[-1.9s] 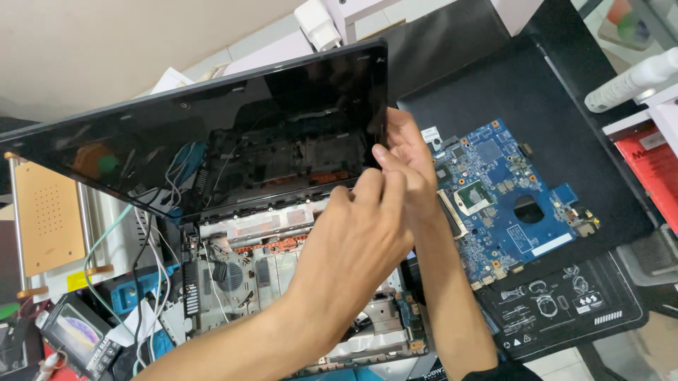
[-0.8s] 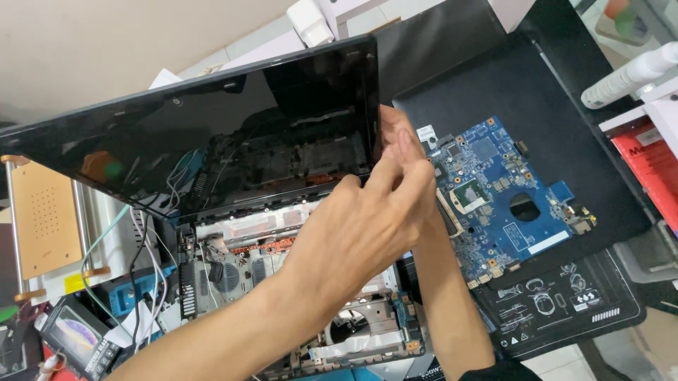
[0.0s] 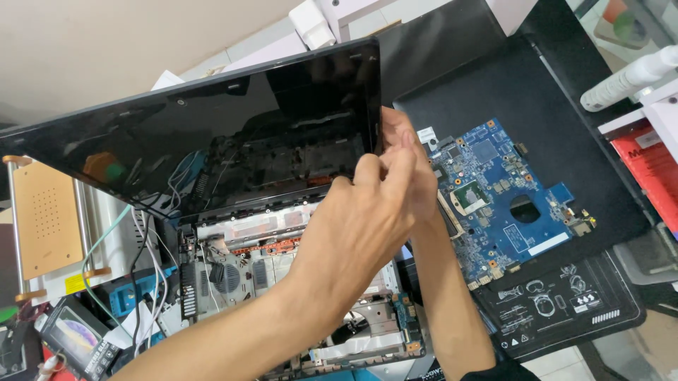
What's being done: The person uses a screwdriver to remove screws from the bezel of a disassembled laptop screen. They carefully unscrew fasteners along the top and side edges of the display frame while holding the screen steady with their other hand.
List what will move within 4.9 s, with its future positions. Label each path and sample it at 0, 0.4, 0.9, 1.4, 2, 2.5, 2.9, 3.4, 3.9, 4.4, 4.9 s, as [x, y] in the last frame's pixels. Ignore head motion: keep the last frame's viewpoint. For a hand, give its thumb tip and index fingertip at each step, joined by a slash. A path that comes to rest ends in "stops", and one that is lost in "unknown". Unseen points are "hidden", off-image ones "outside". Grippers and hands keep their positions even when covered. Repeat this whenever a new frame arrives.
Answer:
black disassembled laptop with glossy screen: [251, 147] [253, 145] [254, 145] [254, 145] [255, 145] [253, 145] [251, 146] [252, 150] [254, 161] [257, 165] [260, 161]
left hand: [380, 214]/[380, 184] [374, 212]/[382, 179] [385, 217]/[395, 181] [385, 220]/[399, 176] [382, 216]/[389, 186] [386, 215]/[396, 180] [391, 212]/[396, 181] [374, 229]/[374, 210] [375, 226]/[372, 198] [380, 226]/[374, 204] [370, 228]/[366, 209]
right hand: [411, 130]/[375, 108] [412, 129]/[376, 107] [412, 127]/[376, 104] [405, 135]/[379, 107] [410, 129]/[375, 109] [416, 129]/[377, 106] [412, 128]/[375, 109] [382, 135]/[373, 116] [387, 146]/[382, 133] [392, 146]/[387, 136] [393, 144]/[390, 134]

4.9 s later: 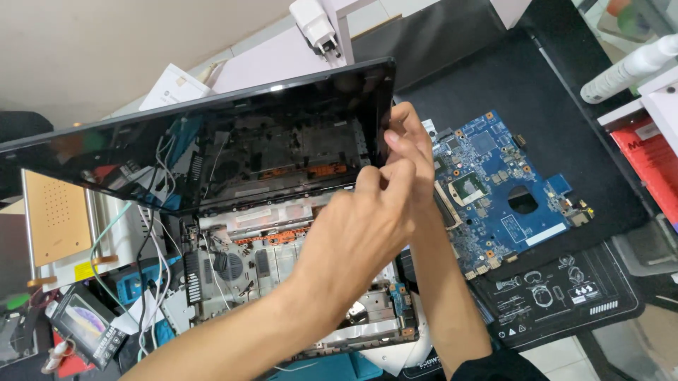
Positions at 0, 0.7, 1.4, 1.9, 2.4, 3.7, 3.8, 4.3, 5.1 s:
black disassembled laptop with glossy screen: [257, 153] [259, 143] [259, 139] [254, 141] [253, 143] [240, 145] stops
black-handled screwdriver: hidden hidden [300, 213] [288, 212] [277, 209] [280, 202] [278, 202] [281, 205] [280, 210]
left hand: [366, 219]/[362, 201] [346, 217]/[342, 214] [261, 226]/[256, 223] [256, 230]/[255, 228] [246, 230]/[246, 230] [252, 227]/[250, 223] [254, 224]/[250, 222] [257, 224]/[253, 222] [246, 224]/[253, 229]
right hand: [389, 136]/[387, 126] [386, 136]/[391, 114] [387, 129]/[388, 112] [369, 117]/[365, 104] [354, 109]/[351, 101] [332, 163]/[328, 158] [325, 165]/[322, 161] [318, 179]/[307, 171] [321, 187]/[319, 175]

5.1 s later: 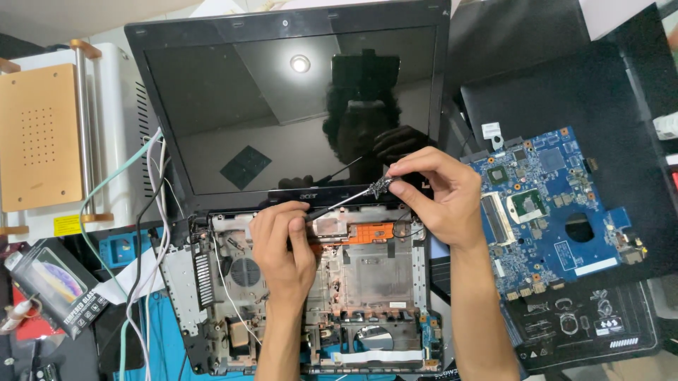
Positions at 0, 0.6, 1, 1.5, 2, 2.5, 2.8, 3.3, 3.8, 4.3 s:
black disassembled laptop with glossy screen: [300, 119] [300, 119] [300, 119] [300, 119] [300, 119] [298, 120] [300, 125] [307, 125] [304, 128] [300, 135]
left hand: [300, 213]/[304, 219] [299, 213]/[301, 216] [299, 213]/[302, 216] [302, 216]/[301, 213] [304, 216]/[300, 213] [301, 216]/[299, 214] [300, 220]/[298, 218] [299, 225]/[296, 225] [297, 229]/[294, 229] [293, 232]/[292, 235]
right hand: [392, 186]/[396, 172] [409, 167]/[410, 161] [407, 170]/[409, 164] [407, 169]/[407, 160] [415, 167]/[415, 135] [412, 137]/[415, 112] [410, 142]/[418, 117] [418, 156]/[434, 140] [419, 159]/[438, 150] [422, 159]/[440, 144]

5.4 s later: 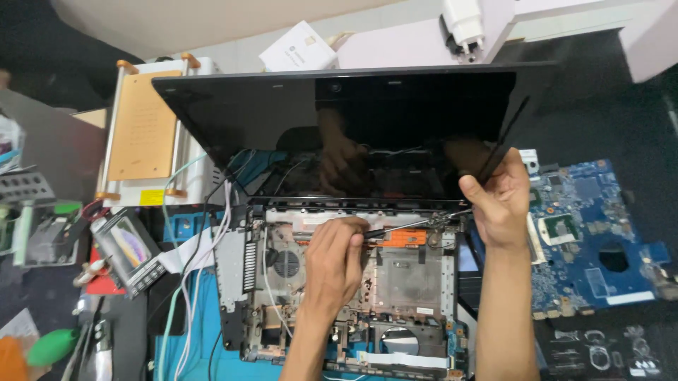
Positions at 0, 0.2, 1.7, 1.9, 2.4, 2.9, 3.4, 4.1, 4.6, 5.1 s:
black disassembled laptop with glossy screen: [344, 146] [342, 153] [350, 155] [350, 156] [347, 160] [347, 165] [349, 169] [348, 166] stops
black-handled screwdriver: [403, 226] [409, 226] [411, 230] [414, 231] [417, 237] [419, 241] [421, 241] [416, 247] [434, 242] [454, 229]
left hand: [356, 232]/[358, 233] [364, 231]/[364, 234] [363, 233]/[362, 240] [365, 233]/[362, 240] [369, 237]/[364, 245] [371, 239]/[368, 246] [372, 239]/[367, 247] [369, 244]/[363, 245] [403, 253]/[388, 250] [422, 254]/[429, 238]
right hand: [459, 179]/[480, 149] [464, 183]/[486, 151] [460, 185]/[492, 154] [460, 188]/[494, 152] [461, 190]/[491, 153] [456, 194]/[486, 155] [458, 196]/[485, 158] [459, 193]/[485, 151] stops

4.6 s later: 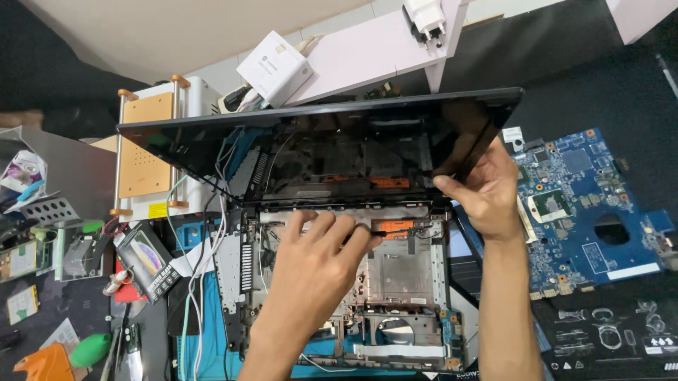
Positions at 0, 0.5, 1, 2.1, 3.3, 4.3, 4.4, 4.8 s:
black disassembled laptop with glossy screen: [328, 161] [332, 159] [332, 161] [327, 158] [326, 158] [329, 158] [329, 156] [331, 145]
black-handled screwdriver: [403, 231] [422, 218] [459, 209] hidden hidden [410, 255] [417, 285] [421, 290]
left hand: [373, 243]/[357, 241] [392, 243]/[397, 228] [426, 242]/[426, 222] [451, 229]/[449, 204] [452, 239]/[443, 225] [372, 263]/[355, 261] [379, 289]/[371, 280] [384, 296]/[377, 289]
right hand: [437, 180]/[456, 138] [435, 180]/[454, 138] [434, 181]/[453, 141] [435, 179]/[452, 143] [433, 179]/[453, 141] [437, 181]/[457, 138] [438, 182]/[457, 137] [440, 179]/[466, 125]

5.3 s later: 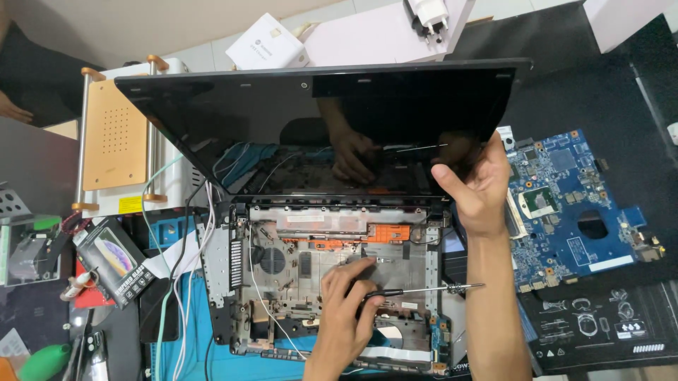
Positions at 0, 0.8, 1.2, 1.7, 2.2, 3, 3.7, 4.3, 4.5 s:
black disassembled laptop with glossy screen: [325, 140] [327, 168] [324, 157] [311, 149] [314, 165] [315, 188] [315, 225] [320, 251] [320, 258]
right hand: [434, 169]/[464, 122] [441, 194]/[456, 181] [437, 183]/[474, 127] [413, 102]/[447, 63] [434, 140]/[478, 118] [449, 187]/[483, 164] [469, 238]/[487, 219] [501, 278]/[484, 258] [499, 301]/[484, 276]

